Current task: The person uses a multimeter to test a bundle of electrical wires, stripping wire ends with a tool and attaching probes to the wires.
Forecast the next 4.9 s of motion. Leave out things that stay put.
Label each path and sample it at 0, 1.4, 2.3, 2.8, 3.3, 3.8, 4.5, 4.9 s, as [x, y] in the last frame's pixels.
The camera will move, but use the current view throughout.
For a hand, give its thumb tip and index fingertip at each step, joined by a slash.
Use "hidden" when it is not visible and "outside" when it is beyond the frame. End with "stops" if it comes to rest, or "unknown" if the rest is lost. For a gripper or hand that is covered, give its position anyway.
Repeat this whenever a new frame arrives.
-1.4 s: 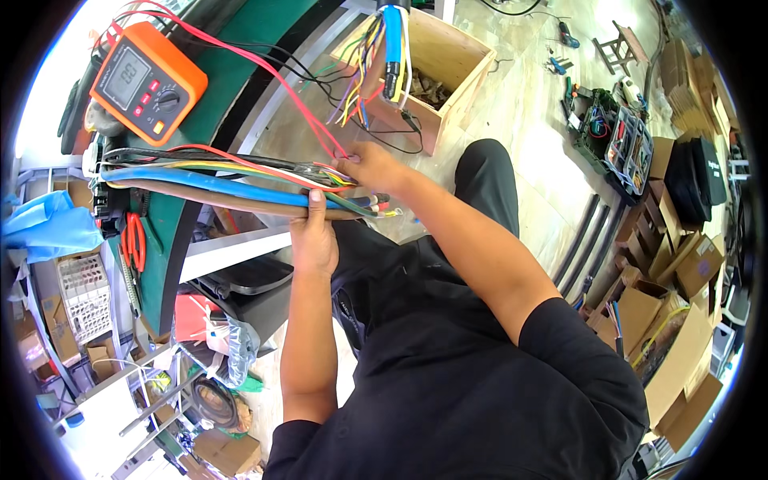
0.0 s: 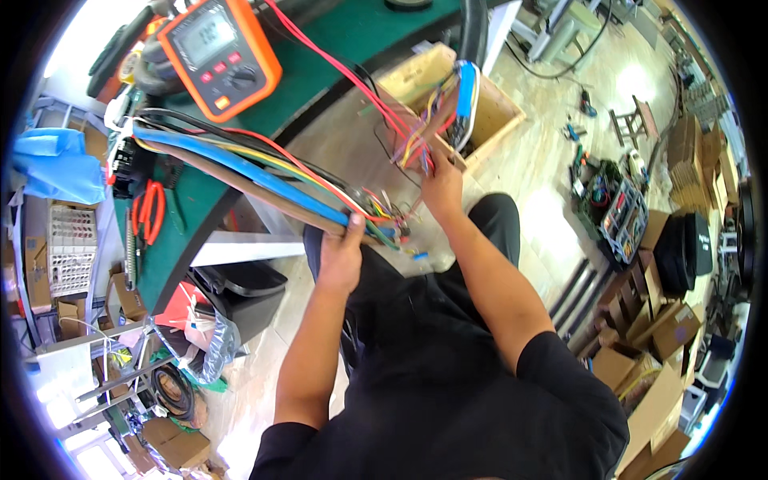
multicolored wire bundle: [274, 182] [306, 198] [298, 194] stops
red test lead with alligator clip: [396, 120] [416, 177] [439, 211] [472, 274] [539, 286] [531, 267] [424, 250] [399, 154]
left hand: [356, 213]/[355, 203] [367, 221]/[366, 198] [462, 275]/[461, 261] [483, 286]/[503, 286] [486, 345]/[501, 343] [479, 312]/[482, 315] [457, 261]/[444, 262] [190, 227]/[171, 232]
right hand: [424, 161]/[426, 150] [423, 216]/[429, 222] [439, 255]/[436, 242] [519, 264]/[471, 272] [553, 254]/[545, 249] [556, 240]/[543, 227] [510, 216]/[511, 199] [483, 185]/[489, 170]

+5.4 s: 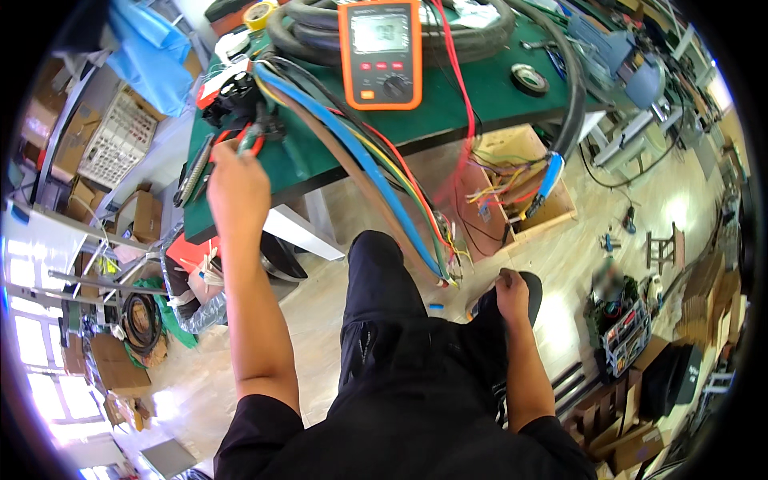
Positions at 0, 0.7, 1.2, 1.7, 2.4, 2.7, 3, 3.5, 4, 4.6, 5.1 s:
multicolored wire bundle: [366, 164] [366, 164] [398, 209] [392, 214] [410, 224] [389, 183] [369, 165] [338, 126] [338, 112] [340, 114] [349, 112]
green-handled wire stripper: [270, 130] [510, 314] [512, 318] [496, 309] [479, 311] [488, 322] [483, 319] [225, 223] [206, 189] [202, 173] [202, 173]
silver utility knife: [196, 170] [196, 170] [196, 170] [196, 170] [196, 170] [196, 170] [196, 170] [196, 170] [196, 170] [196, 170] [203, 157]
left hand: [246, 151]/[233, 145] [452, 323]/[455, 304] [454, 280]/[439, 254] [457, 270]/[453, 247] [457, 297]/[460, 274] [463, 304]/[470, 281] [466, 303]/[466, 283] [470, 300]/[469, 288] [468, 300]/[473, 289] [466, 299]/[470, 291] [465, 298]/[470, 284]
right hand: [499, 278]/[502, 270] [511, 350]/[471, 300] [490, 336]/[489, 307] [487, 330]/[494, 306] [482, 331]/[488, 318] [486, 341]/[493, 321] [480, 343]/[485, 327] [263, 248]/[290, 202] [247, 204]/[258, 154] [239, 177]/[225, 139] [192, 208]/[192, 203]

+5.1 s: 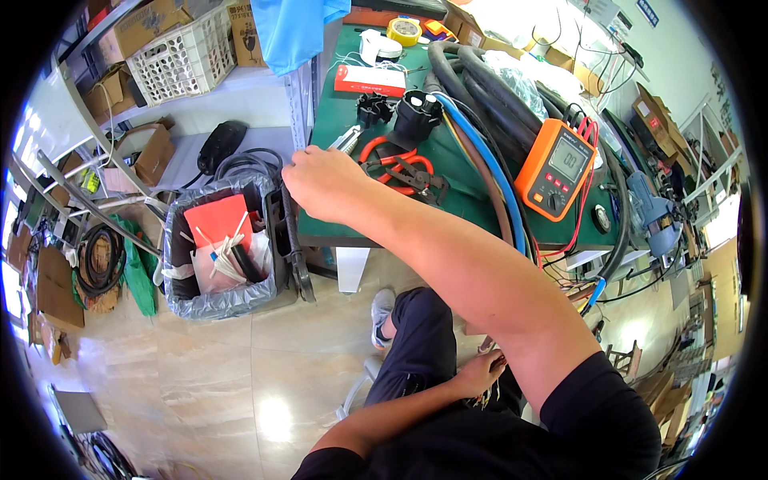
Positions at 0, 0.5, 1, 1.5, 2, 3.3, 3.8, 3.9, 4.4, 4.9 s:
multicolored wire bundle: [504, 192] [521, 308] [494, 175] [484, 170] [479, 152] [501, 301] [501, 297] [502, 298] [500, 295] [497, 293]
green-handled wire stripper: [422, 184] [422, 184] [418, 177] [435, 186] [450, 195] stops
orange-handled scissors: [390, 164] [390, 164] [390, 164] [373, 168] [370, 149] [522, 431] [519, 420] [519, 421] [516, 418] [535, 407]
silver utility knife: [341, 143] [378, 109] [417, 77] [417, 77] [417, 77] hidden hidden hidden hidden hidden
left hand: [504, 366]/[508, 355] [504, 368]/[507, 356] [505, 369]/[506, 361] [502, 369]/[504, 359] [503, 370]/[504, 359] [505, 382]/[505, 364] [498, 387]/[500, 362] [499, 388]/[503, 362] [491, 383]/[502, 360] [497, 375]/[494, 369]
right hand: [303, 191]/[304, 184] [363, 83]/[354, 71] [419, 201]/[434, 183] [396, 172]/[383, 152] [374, 156]/[349, 117] [513, 435]/[505, 411] [510, 423]/[503, 402] [509, 421]/[504, 403] [503, 412]/[498, 404] [525, 401]/[522, 393]

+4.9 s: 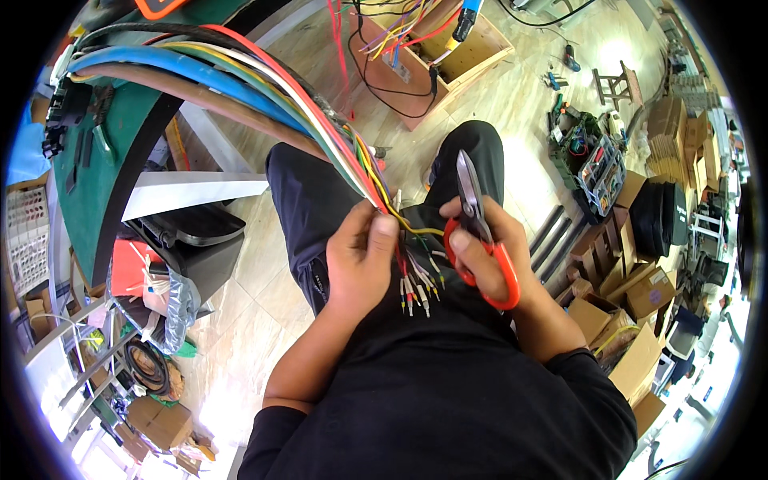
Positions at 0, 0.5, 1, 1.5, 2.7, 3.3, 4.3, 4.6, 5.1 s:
multicolored wire bundle: [288, 108] [288, 111] [287, 111] [282, 113] [258, 105] [246, 99] [202, 29] [228, 39] [239, 81]
orange-handled scissors: [480, 238] [440, 244] [457, 246] [464, 246] [408, 157] [474, 177] [74, 210] [78, 195] [78, 195]
left hand: [379, 215]/[384, 199] [366, 194]/[390, 186] [374, 184]/[389, 166] [376, 173]/[379, 163] [370, 233]/[375, 225] [319, 213]/[325, 207] [338, 213]/[342, 207] [340, 201]/[335, 184] [335, 173]/[330, 166]
right hand: [451, 238]/[445, 219] [403, 256]/[421, 233] [422, 253]/[423, 238] [430, 253]/[426, 238] [375, 154]/[393, 134] [454, 180]/[457, 163] [84, 210]/[77, 202] [203, 228]/[174, 225] [382, 138]/[390, 115]

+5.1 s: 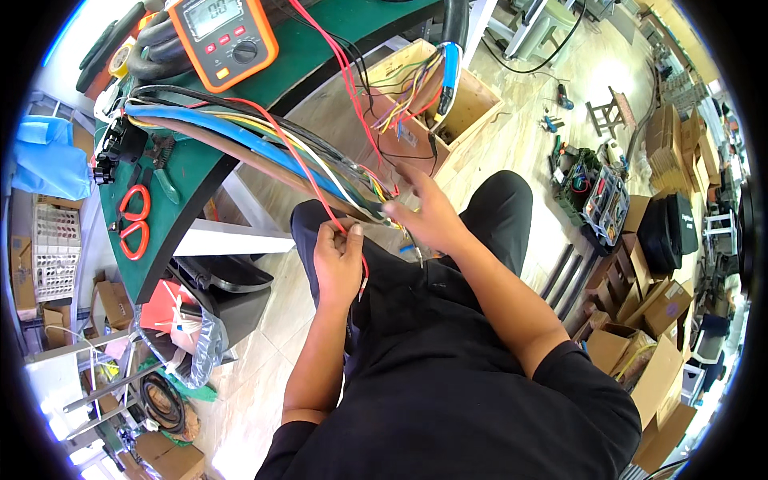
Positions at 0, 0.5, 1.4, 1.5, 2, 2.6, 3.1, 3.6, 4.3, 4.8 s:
multicolored wire bundle: [276, 150] [298, 164] [312, 170] [311, 167] [287, 150] [282, 154] [276, 154] [277, 155] [257, 145] [257, 136]
left hand: [356, 227]/[351, 222] [388, 246]/[367, 224] [424, 231]/[432, 215] [417, 231]/[417, 213] [398, 197]/[382, 182] [406, 278]/[410, 270] [393, 270]/[402, 270] [382, 273]/[393, 275] [370, 306]/[356, 271] [408, 282]/[410, 261]
right hand: [391, 197]/[396, 177] [400, 196]/[398, 210] [435, 240]/[424, 253] [431, 253]/[424, 254] [461, 231]/[452, 231] [431, 223]/[426, 227] [419, 210]/[421, 206] [433, 197]/[430, 191] [344, 148]/[351, 133] [427, 186]/[429, 184]

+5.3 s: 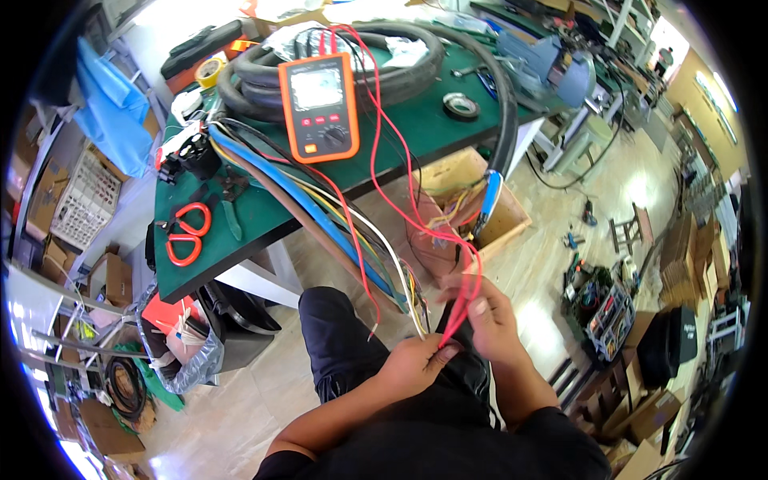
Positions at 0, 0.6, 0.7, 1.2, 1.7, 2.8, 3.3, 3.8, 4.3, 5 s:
multicolored wire bundle: [322, 206] [344, 220] [346, 225] [348, 229] [325, 227] [334, 235] [344, 243] [354, 242] [349, 235] [345, 236]
red test lead with alligator clip: [462, 282] [433, 334] [441, 332] [416, 342] [449, 316] [460, 303] [473, 306] [489, 299] [445, 311] [449, 313]
left hand: [456, 353]/[455, 346] [412, 359]/[437, 364] [417, 358]/[441, 364] [409, 359]/[434, 364] [442, 353]/[436, 323] [385, 373]/[394, 352] [394, 367]/[398, 354] [423, 362]/[430, 339] [433, 371]/[435, 338] [414, 332]/[416, 323]
right hand: [471, 306]/[445, 289] [495, 371]/[496, 365] [507, 369]/[508, 362] [465, 409]/[464, 398] [543, 357]/[538, 345] [474, 362]/[463, 342] [524, 329]/[518, 328] [486, 334]/[484, 305] [430, 352]/[418, 328] [436, 359]/[442, 326]

